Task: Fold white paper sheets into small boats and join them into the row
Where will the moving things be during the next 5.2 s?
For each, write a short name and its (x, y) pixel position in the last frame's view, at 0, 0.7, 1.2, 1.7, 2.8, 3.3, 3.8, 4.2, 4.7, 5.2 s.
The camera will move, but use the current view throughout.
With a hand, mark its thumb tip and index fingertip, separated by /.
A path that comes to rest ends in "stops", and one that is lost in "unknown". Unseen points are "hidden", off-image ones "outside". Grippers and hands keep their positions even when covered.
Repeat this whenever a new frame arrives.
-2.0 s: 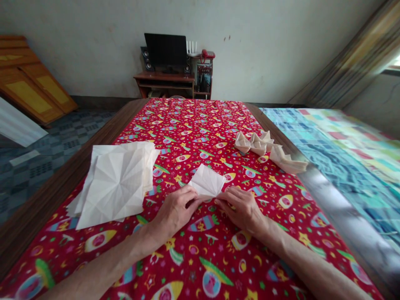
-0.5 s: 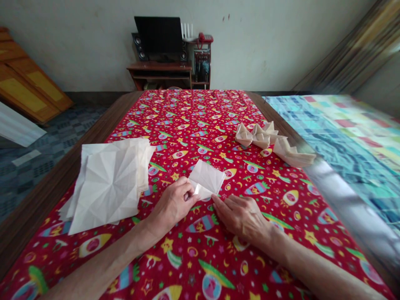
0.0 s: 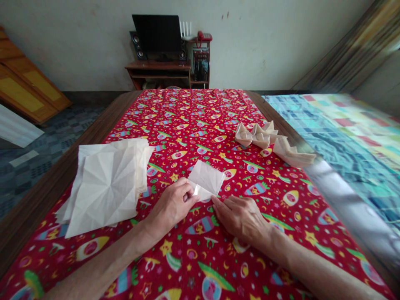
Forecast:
white folded paper: (206, 181) (205, 181) (204, 182) (204, 182) (203, 181) (213, 190) (213, 194) (211, 191) (207, 190) (205, 187)
left hand: (197, 195)/(189, 201) (195, 195)/(192, 196) (199, 209)/(212, 198) (198, 221)/(207, 199) (194, 215)/(205, 202) (193, 194)/(203, 191) (197, 204)/(209, 198) (196, 210)/(208, 201) (197, 214)/(211, 204) (196, 216)/(214, 205)
right hand: (218, 208)/(213, 202) (218, 206)/(214, 203) (218, 206)/(216, 206) (218, 206)/(216, 204) (219, 179)/(219, 170) (226, 199)/(221, 189) (236, 212)/(225, 203) (225, 209)/(220, 211) (216, 194)/(220, 197) (214, 194)/(221, 197)

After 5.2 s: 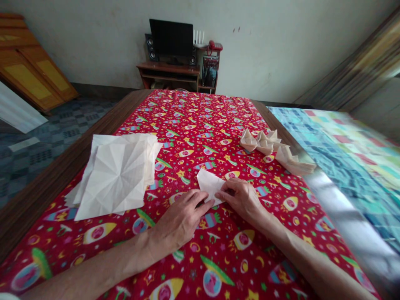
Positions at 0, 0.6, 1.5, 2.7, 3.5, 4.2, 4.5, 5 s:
white folded paper: (210, 185) (209, 186) (211, 184) (217, 188) (218, 187) (217, 190) stops
left hand: (200, 211)/(217, 202) (200, 214)/(217, 204) (200, 219)/(218, 205) (199, 211)/(218, 205) (198, 201)/(215, 198) (209, 191)/(220, 181) (208, 189)/(216, 170) (207, 187)/(217, 166)
right hand: (217, 193)/(224, 196) (217, 192)/(225, 197) (222, 204)/(215, 199) (230, 226)/(216, 208) (220, 220)/(210, 209) (225, 197)/(227, 199) (230, 193)/(234, 186) (230, 193)/(231, 185)

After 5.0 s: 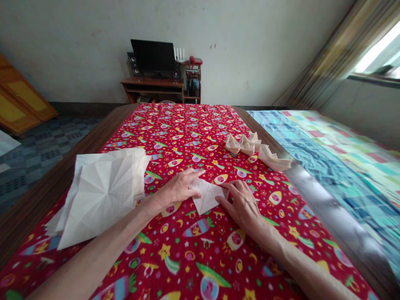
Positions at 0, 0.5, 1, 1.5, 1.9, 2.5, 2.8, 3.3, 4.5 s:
left hand: (198, 193)/(206, 172) (198, 191)/(205, 180) (199, 190)/(202, 179) (194, 186)/(195, 189) (189, 191)/(193, 194) (210, 222)/(217, 199) (202, 215)/(209, 198) (185, 204)/(193, 192) (194, 183)/(191, 185)
right hand: (220, 196)/(220, 188) (217, 198)/(218, 187) (217, 197)/(219, 192) (221, 196)/(222, 201) (223, 206)/(218, 205) (222, 214)/(207, 202) (226, 217)/(215, 206) (228, 215)/(221, 208) (221, 189)/(226, 194)

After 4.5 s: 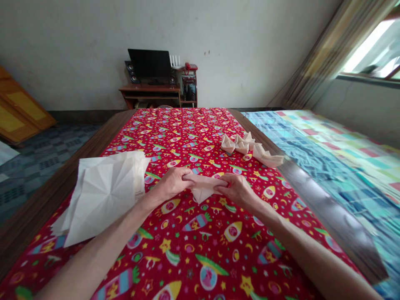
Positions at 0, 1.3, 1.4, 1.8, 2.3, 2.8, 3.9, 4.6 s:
white folded paper: (203, 186) (199, 182) (199, 182) (199, 182) (200, 179) (200, 179) (197, 181) (194, 179)
left hand: (192, 181)/(189, 184) (185, 180)/(182, 186) (185, 181)/(181, 186) (185, 182)/(181, 183) (203, 200)/(210, 185) (208, 204)/(211, 187) (184, 189)/(187, 183) (183, 185)/(188, 178)
right hand: (217, 186)/(222, 190) (214, 181)/(218, 187) (214, 180)/(218, 187) (213, 181)/(218, 187) (213, 181)/(218, 187) (217, 183)/(216, 183) (204, 194)/(207, 191) (203, 187)/(201, 187)

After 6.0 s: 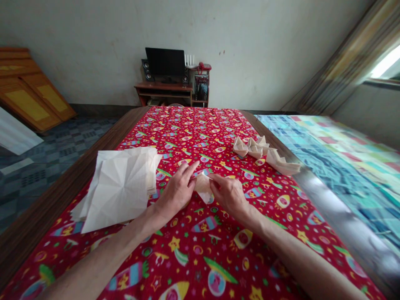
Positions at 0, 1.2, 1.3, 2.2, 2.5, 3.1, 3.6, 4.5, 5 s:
left hand: (193, 177)/(200, 163) (201, 194)/(205, 191) (201, 196)/(206, 193) (197, 199)/(211, 186) (199, 200)/(209, 186) (191, 202)/(199, 189) (200, 197)/(206, 194) (198, 185)/(193, 190) (199, 185)/(197, 184)
right hand: (212, 182)/(208, 180) (213, 197)/(212, 199) (215, 196)/(214, 199) (216, 196)/(214, 198) (217, 196)/(211, 189) (214, 202)/(209, 198) (214, 199)/(209, 198) (212, 186)/(216, 191) (212, 186)/(216, 191)

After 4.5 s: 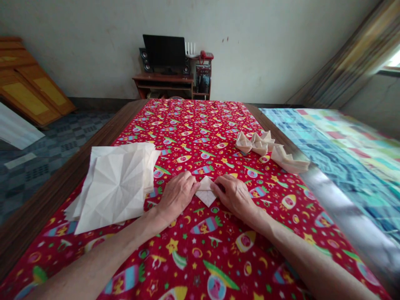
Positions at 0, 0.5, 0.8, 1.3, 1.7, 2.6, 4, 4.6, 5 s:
left hand: (198, 183)/(193, 188) (199, 183)/(197, 182) (201, 206)/(210, 188) (202, 206)/(210, 189) (191, 201)/(201, 188) (209, 185)/(202, 190) (207, 209)/(209, 211) (201, 195)/(201, 198) (201, 191)/(196, 195)
right hand: (213, 185)/(216, 190) (212, 185)/(217, 190) (213, 185)/(216, 190) (214, 187)/(217, 191) (221, 188)/(224, 189) (215, 187)/(209, 178) (223, 207)/(214, 202) (220, 199)/(218, 203) (220, 195)/(224, 200)

